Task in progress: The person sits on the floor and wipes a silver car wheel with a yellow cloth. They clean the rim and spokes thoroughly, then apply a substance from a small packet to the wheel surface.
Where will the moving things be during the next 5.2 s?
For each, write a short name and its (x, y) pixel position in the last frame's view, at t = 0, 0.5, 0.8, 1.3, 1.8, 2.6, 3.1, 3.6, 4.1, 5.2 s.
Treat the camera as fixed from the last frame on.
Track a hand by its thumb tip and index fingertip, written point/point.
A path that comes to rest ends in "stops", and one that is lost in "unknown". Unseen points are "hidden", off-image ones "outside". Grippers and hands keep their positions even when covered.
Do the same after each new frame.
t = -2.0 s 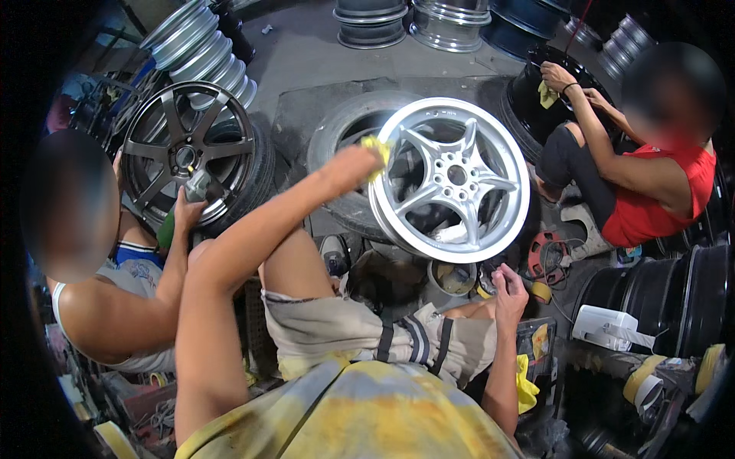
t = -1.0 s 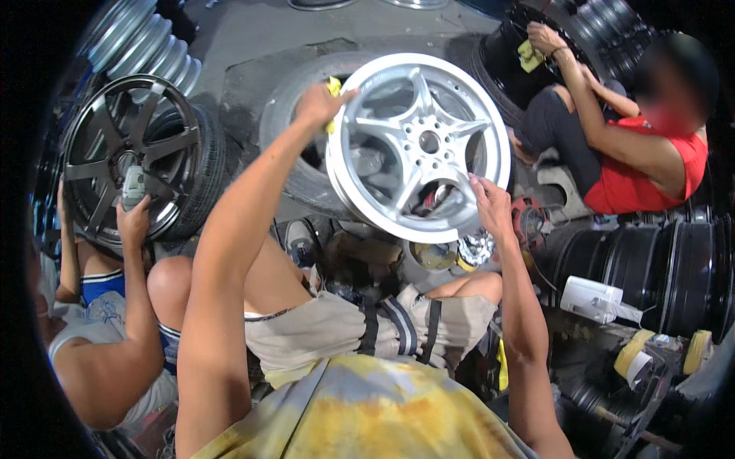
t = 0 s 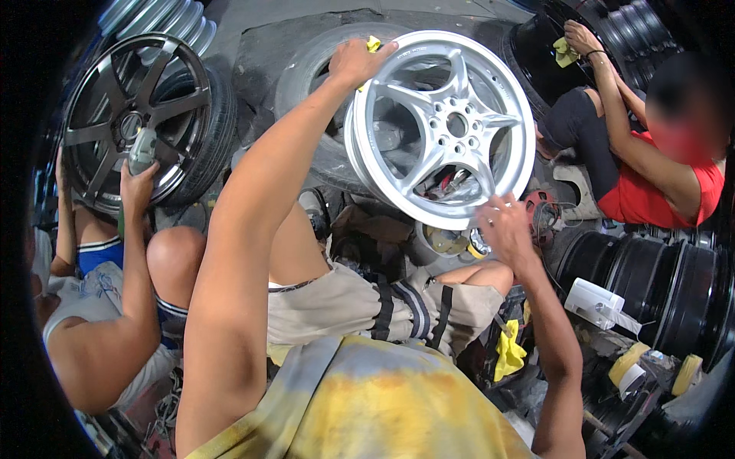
yellow cloth: (372, 47) (367, 51) (358, 73) (349, 93) (345, 98) (351, 74) (363, 80) (365, 81) (406, 151) (490, 190)
small gray sandpaper piece: (483, 211) (477, 196) (479, 200) (478, 197) (450, 196) (429, 199) (448, 209) (412, 191) (463, 215) (512, 265)
left hand: (400, 51)/(364, 55) (391, 54)/(357, 60) (394, 64)/(357, 76) (398, 70)/(358, 83) (398, 71)/(358, 88) (369, 51)/(362, 67) (366, 82)/(367, 73) (363, 81)/(365, 72) (375, 166)/(394, 139) (473, 201)/(476, 192)
right hand: (482, 219)/(479, 215) (476, 205)/(479, 206) (484, 209)/(486, 208) (485, 204)/(482, 194) (451, 206)/(454, 206) (431, 203)/(432, 202) (446, 209)/(452, 212) (418, 198)/(414, 192) (462, 216)/(465, 217) (513, 268)/(511, 258)

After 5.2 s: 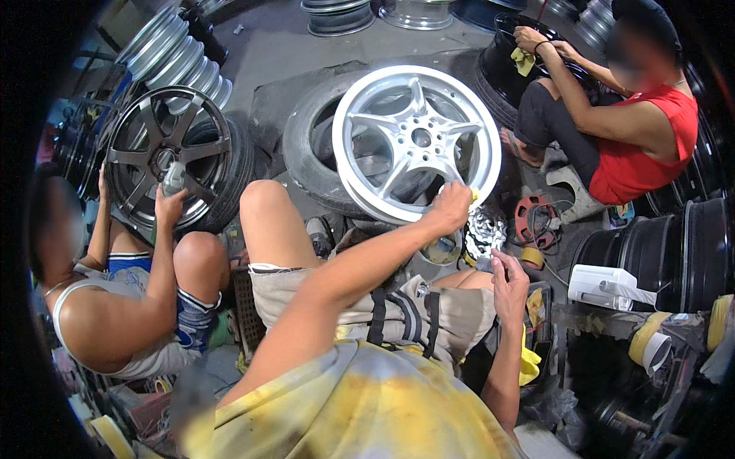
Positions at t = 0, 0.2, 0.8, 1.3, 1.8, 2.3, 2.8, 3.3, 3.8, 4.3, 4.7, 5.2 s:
yellow cloth: (471, 197) (453, 211) (454, 220) (437, 231) (333, 164) (353, 100) (356, 92) stops
small gray sandpaper piece: (496, 258) (491, 270) (486, 233) (519, 272) (509, 183) (495, 225) (402, 217) (406, 216) (395, 210) (478, 217) (471, 216) (452, 212)
left hand: (456, 210)/(459, 202) (438, 213)/(446, 206) (450, 237)/(447, 227) (423, 234)/(428, 224) (353, 147)/(349, 149) (368, 97)/(355, 106) (371, 89)/(353, 100) stops
right hand: (496, 259)/(495, 252) (502, 267)/(497, 262) (484, 234)/(485, 226) (527, 263)/(524, 262) (512, 174)/(506, 175) (500, 228)/(496, 226) (411, 237)/(405, 222) (412, 233)/(405, 218) (390, 223)/(383, 206) (484, 230)/(477, 215) (476, 229)/(472, 215) (451, 213)/(451, 209)

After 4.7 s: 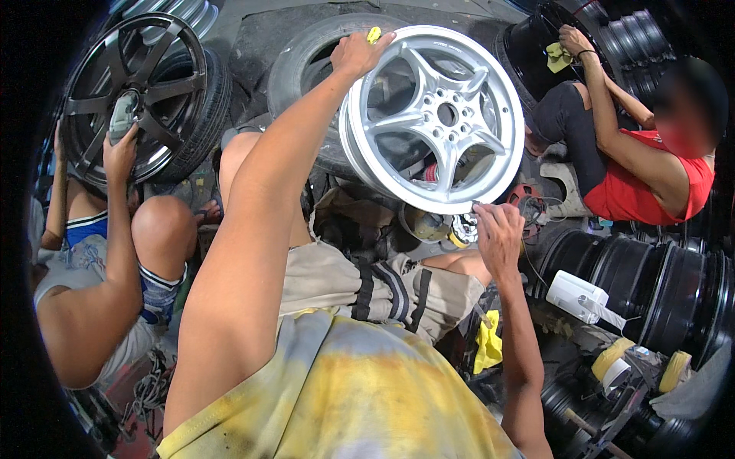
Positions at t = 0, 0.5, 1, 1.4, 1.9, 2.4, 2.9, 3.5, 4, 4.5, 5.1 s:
yellow cloth: (373, 36) (376, 37) (376, 38) (419, 80) (446, 198) (474, 202) (391, 142) (338, 28) (369, 52) (382, 49) (376, 47)
small gray sandpaper piece: (478, 207) (458, 197) (437, 209) (471, 202) (494, 232) (497, 265) (472, 261) (469, 255) (432, 196) (444, 209) hidden
left hand: (397, 39)/(366, 44) (398, 39)/(367, 46) (398, 41)/(369, 47) (408, 96)/(408, 73) (447, 218)/(452, 203) (462, 212)/(475, 203) (377, 133)/(393, 123) (343, 35)/(337, 17) (385, 54)/(362, 53) (400, 48)/(374, 54) (399, 47)/(367, 58)
right hand: (480, 221)/(479, 206) (457, 199)/(457, 193) (443, 205)/(446, 207) (471, 201)/(477, 204) (502, 233)/(494, 227) (504, 272)/(503, 264) (469, 261)/(471, 259) (467, 257)/(469, 248) (431, 200)/(432, 201) (444, 211)/(450, 214) (418, 228)/(428, 218)

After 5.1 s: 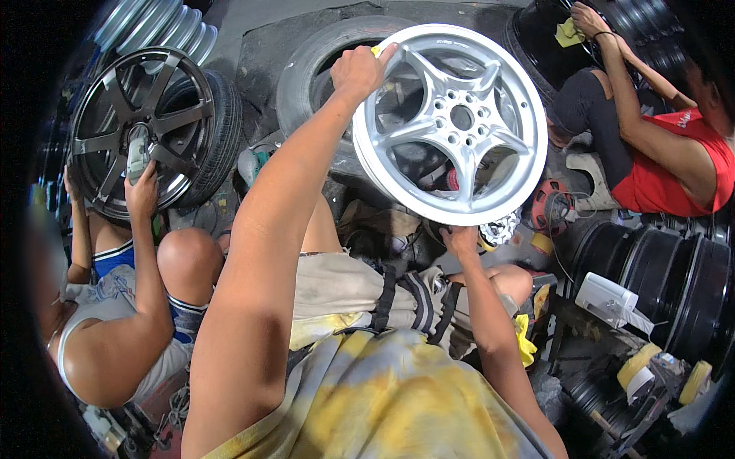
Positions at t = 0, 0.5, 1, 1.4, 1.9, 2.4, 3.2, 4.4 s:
silver five-spoke car wheel: (452, 123) (452, 124) (450, 123) (451, 125) (450, 124) (455, 125) (452, 124) (462, 135)
yellow cloth: (376, 52) (372, 54) (375, 48) (379, 49) (377, 49) (384, 49) (377, 49) (462, 205)
small gray sandpaper piece: hidden hidden (466, 227) (463, 229) hidden hidden (459, 236) (449, 217)
left hand: (399, 49)/(368, 63) (394, 51)/(364, 63) (400, 50)/(373, 56) (401, 51)/(374, 58) (399, 51)/(372, 59) (407, 51)/(378, 58) (400, 52)/(373, 58) (481, 204)/(469, 187)
right hand: (444, 231)/(453, 219) (450, 228)/(453, 214) (456, 227)/(457, 226) (457, 228)/(459, 225) (460, 229)/(462, 221) (474, 207)/(468, 200) (456, 231)/(461, 225) (445, 216)/(442, 215)

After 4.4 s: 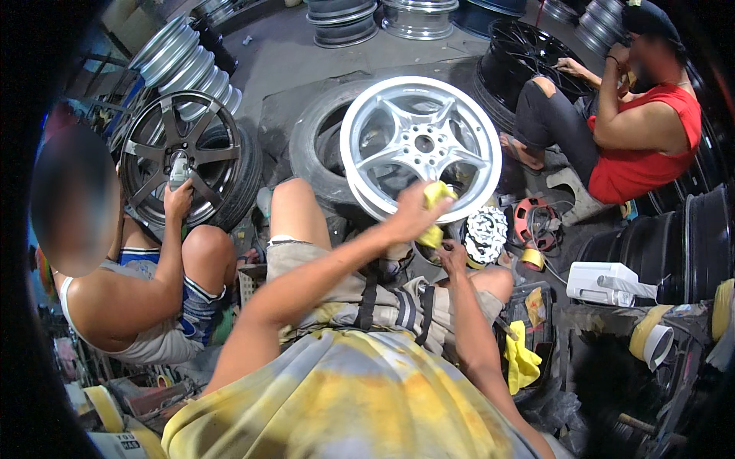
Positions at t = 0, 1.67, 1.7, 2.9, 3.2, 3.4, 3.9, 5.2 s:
yellow cloth: (435, 209) (436, 236) (439, 241) (363, 111) stops
small gray sandpaper piece: (443, 246) (451, 258) (454, 262) (448, 185) (445, 186) (447, 174) (445, 179) (466, 184)
left hand: (449, 204)/(440, 194) (436, 242)/(436, 225) (442, 250)/(442, 230) (375, 112)/(359, 112) stops
right hand: (439, 244)/(437, 244) (453, 253)/(448, 247) (456, 255)/(451, 248) (442, 206)/(444, 192) (443, 205)/(442, 190) (443, 195)/(442, 180) (443, 202)/(441, 186) (479, 176)/(479, 171)

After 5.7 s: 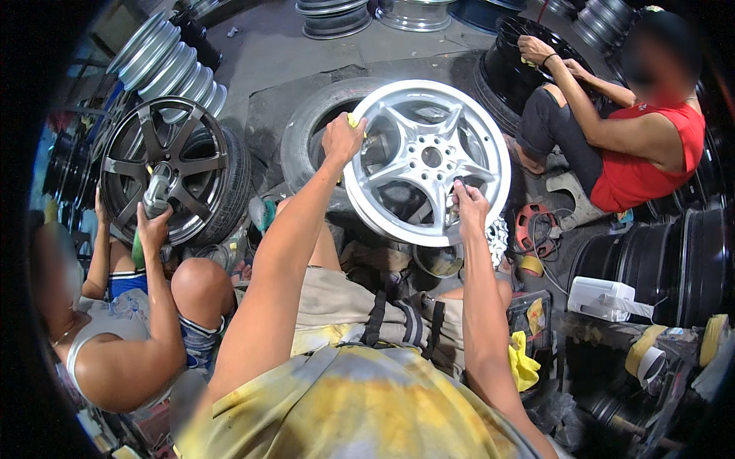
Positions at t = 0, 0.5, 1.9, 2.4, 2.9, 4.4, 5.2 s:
yellow cloth: (354, 122) (354, 121) (332, 160) (383, 140) (423, 156) (412, 152) (416, 161)
left hand: (366, 120)/(351, 123) (369, 120)/(353, 123) (361, 130)/(337, 133) (409, 126)/(391, 111) (433, 149)/(424, 123) (422, 143)/(414, 132) (425, 150)/(418, 140)
right hand: (456, 182)/(455, 187) (461, 178)/(460, 182) (449, 180)/(452, 190) (455, 170)/(458, 179) (451, 175)/(451, 185) (447, 192)/(455, 182) (459, 179)/(470, 172)

